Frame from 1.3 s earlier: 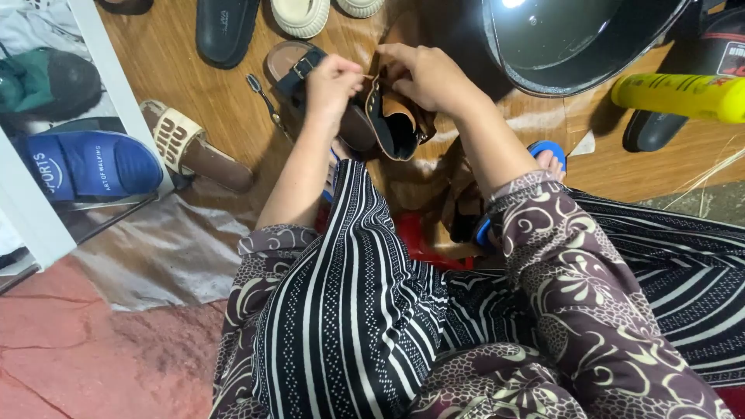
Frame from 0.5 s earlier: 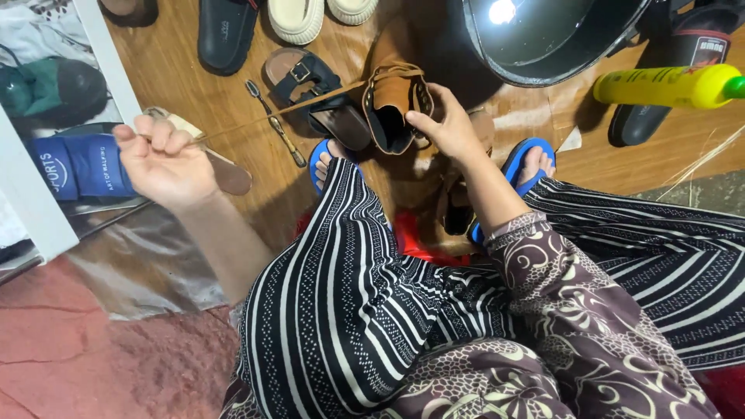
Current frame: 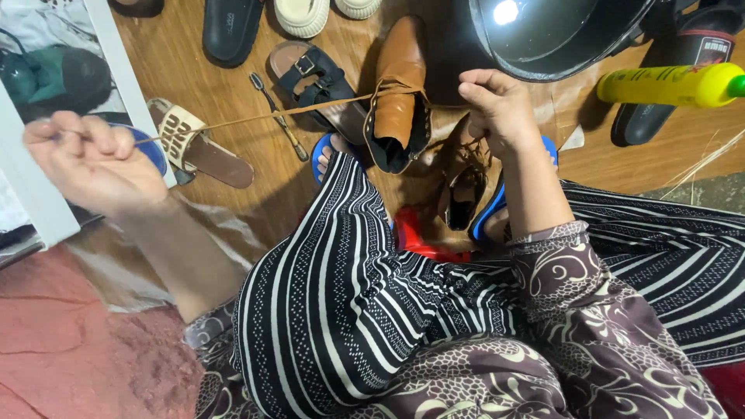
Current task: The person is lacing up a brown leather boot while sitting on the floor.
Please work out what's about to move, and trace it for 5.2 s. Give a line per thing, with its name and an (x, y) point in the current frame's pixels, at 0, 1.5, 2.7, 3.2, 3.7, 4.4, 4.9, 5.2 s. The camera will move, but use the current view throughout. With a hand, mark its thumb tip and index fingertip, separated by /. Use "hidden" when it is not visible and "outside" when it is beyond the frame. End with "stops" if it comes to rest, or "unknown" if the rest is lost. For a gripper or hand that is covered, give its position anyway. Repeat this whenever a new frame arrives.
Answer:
brown leather boot: (399, 93) (397, 104) (404, 88) (388, 85) (389, 80) (393, 96) (402, 123) (419, 114)
brown bootlace: (262, 115) (345, 129) (385, 84) (385, 84) (385, 89) (384, 107) (410, 106) (436, 113)
left hand: (73, 136)/(56, 130) (213, 139)/(209, 149) (312, 23)/(317, 39) (372, 70)/(374, 83) (381, 91)/(386, 91) (379, 143)/(376, 123) (405, 127)/(388, 143) (444, 133)/(428, 115)
right hand: (462, 86)/(465, 82) (483, 72)/(473, 95) (429, 112)/(437, 77) (382, 127)/(385, 139) (373, 144)/(347, 131) (411, 133)/(392, 113) (427, 121)/(425, 102) (463, 97)/(452, 90)

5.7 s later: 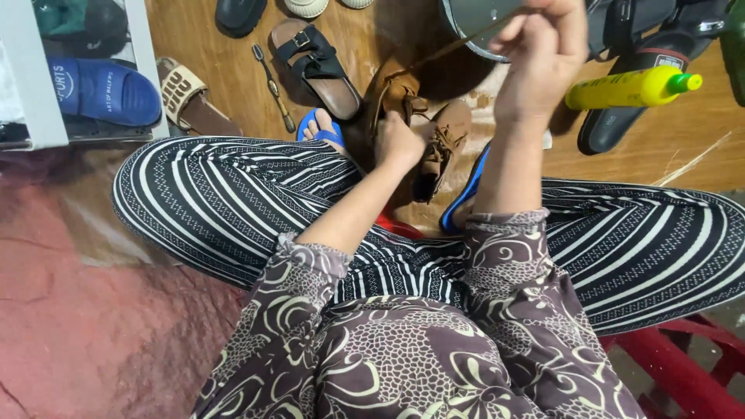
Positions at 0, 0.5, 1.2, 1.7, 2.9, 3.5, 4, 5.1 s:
brown leather boot: (397, 93) (400, 94) (339, 31) outside outside (403, 22) (373, 58) (399, 99)
brown bootlace: (454, 47) (475, 68) (502, 73) (401, 107) (420, 3) (394, 46) (374, 86) hidden
left hand: (426, 124)/(399, 121) (395, 82)/(400, 101) (296, 42)/(324, 19) (370, 57)/(362, 1) (391, 67)/(391, 15) (379, 22)/(367, 68) (364, 35)/(356, 81) (403, 107)/(416, 86)
right hand: (532, 20)/(531, 5) (572, 48)/(570, 41) (728, 206)/(690, 188) (495, 94)/(476, 87) (432, 46)/(440, 31) (414, 75)/(406, 65) (381, 92)/(385, 86) (405, 76)/(405, 76)

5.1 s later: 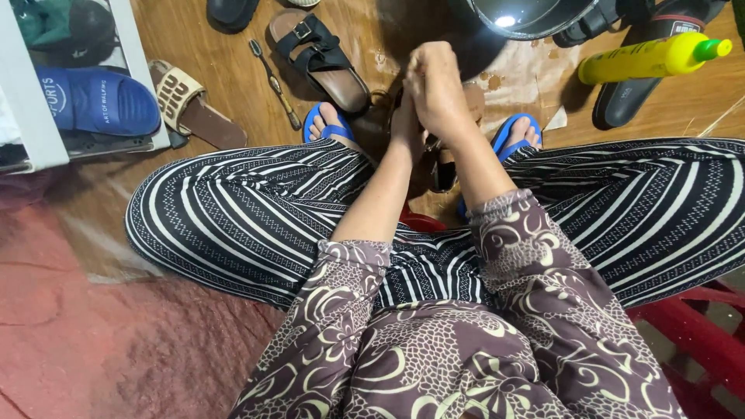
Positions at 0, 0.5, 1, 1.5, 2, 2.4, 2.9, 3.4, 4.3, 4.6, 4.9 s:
brown leather boot: (399, 93) (424, 93) (416, 93) (409, 94) (411, 98) (408, 102) (404, 101) (396, 98) (390, 103) (395, 100) (394, 98)
brown bootlace: hidden (385, 151) (418, 111) (412, 132) (456, 95) (545, 131) (422, 84) (411, 70) (407, 76) stops
left hand: (404, 101)/(416, 79) (385, 102)/(420, 84) (371, 86)/(406, 85) (373, 90)/(397, 87) (396, 110)/(398, 111) (406, 123)/(404, 119) (407, 111)/(399, 102) (408, 111)/(402, 105) (404, 107)/(389, 104) (408, 102)/(402, 96) (409, 105)/(405, 99)
right hand: (414, 73)/(414, 73) (290, 203)/(293, 211) (433, 117)/(432, 112) (428, 115)/(435, 114) (489, 66)/(485, 69) (705, 176)/(693, 168) (435, 75)/(426, 74) (426, 88)/(415, 90) (404, 94)/(409, 96) (416, 104)/(405, 92) (419, 99)/(406, 90)

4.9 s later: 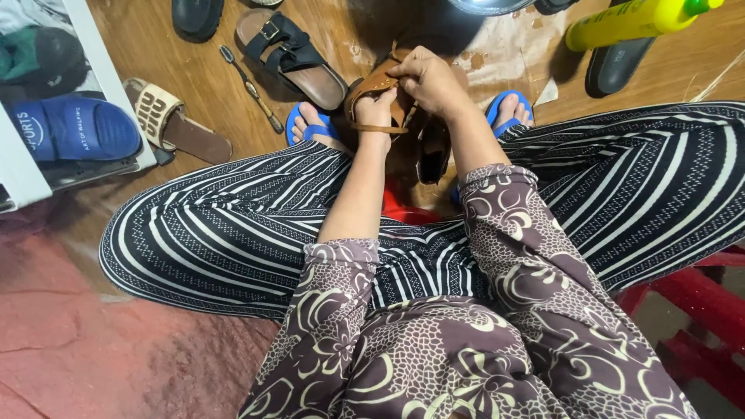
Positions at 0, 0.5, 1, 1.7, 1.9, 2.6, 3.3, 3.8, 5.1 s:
brown leather boot: (378, 81) (378, 79) (377, 75) (381, 69) (382, 67) (392, 76) (396, 63) (383, 60) (392, 71)
brown bootlace: (392, 61) (392, 61) (392, 61) (375, 112) (376, 108) (410, 78) (444, 46) (403, 76) hidden
left hand: (394, 87)/(390, 82) (394, 90)/(393, 83) (384, 84)/(387, 79) (389, 78)/(391, 81) (390, 76)/(394, 74) (376, 53)/(383, 56) (381, 70)/(368, 53) (367, 74)/(349, 60) (370, 62)/(366, 77)
right hand: (403, 81)/(389, 72) (396, 78)/(388, 66) (389, 77)/(394, 71) (397, 76)/(396, 76) (395, 67)/(394, 71) (511, 40)/(505, 57) outside/(480, 2) (423, 62)/(416, 65) unknown

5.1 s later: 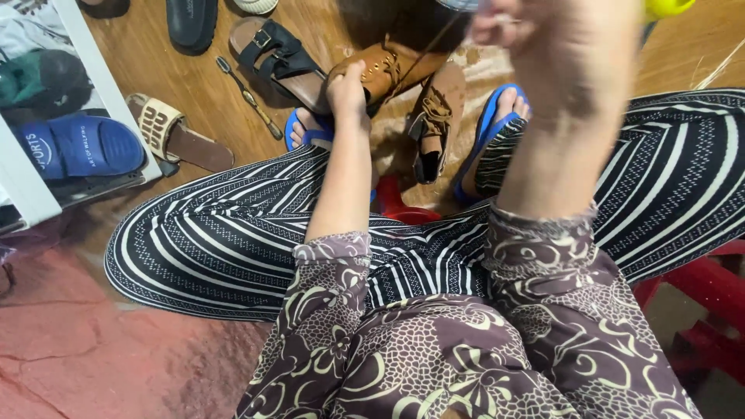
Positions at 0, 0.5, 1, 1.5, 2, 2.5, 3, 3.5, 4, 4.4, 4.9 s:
brown leather boot: (384, 70) (387, 69) (374, 66) (374, 67) (371, 63) stops
brown bootlace: hidden (407, 60) (383, 68) (380, 72) (380, 69) (375, 70) (375, 68) (376, 67) (382, 55) stops
left hand: (361, 62)/(359, 77) (363, 69)/(363, 71) (361, 65)/(362, 69) (365, 68)/(364, 70) (366, 77)/(365, 74) (366, 71)/(369, 69) (370, 68)/(371, 67) (369, 70)/(371, 70) (371, 68)/(372, 67) (371, 70)/(373, 69) (378, 64)/(378, 62)

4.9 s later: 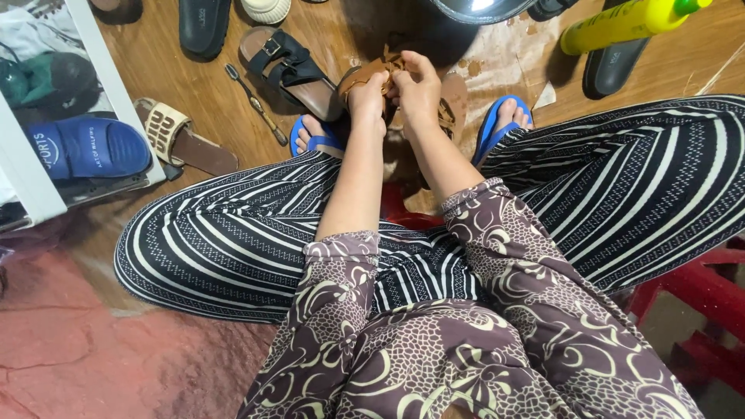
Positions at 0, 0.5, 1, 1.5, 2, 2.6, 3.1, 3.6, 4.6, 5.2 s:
brown leather boot: (377, 70) (377, 73) (375, 76) (401, 77) (371, 87) (378, 71) (389, 74) (379, 66) stops
brown bootlace: (391, 65) (389, 59) (388, 62) (399, 68) (372, 59) (395, 67) (419, 46) (401, 53) (399, 55) (394, 52)
left hand: (386, 73)/(386, 72) (384, 83)/(380, 78) (388, 81)/(381, 73) (382, 77)/(380, 70) (367, 70)/(371, 68) (358, 70)/(359, 67) (380, 98)/(365, 75) (364, 68)/(359, 65) (375, 71)/(369, 67) (359, 70)/(358, 66)
right hand: (399, 73)/(399, 56) (404, 72)/(395, 77) (396, 72)/(393, 61) (324, 87)/(310, 96) (407, 49)/(372, 26) (420, 68)/(413, 67) (492, 15)/(474, 13) (438, 47)/(410, 29) (402, 83)/(399, 81) (395, 85)/(392, 67)

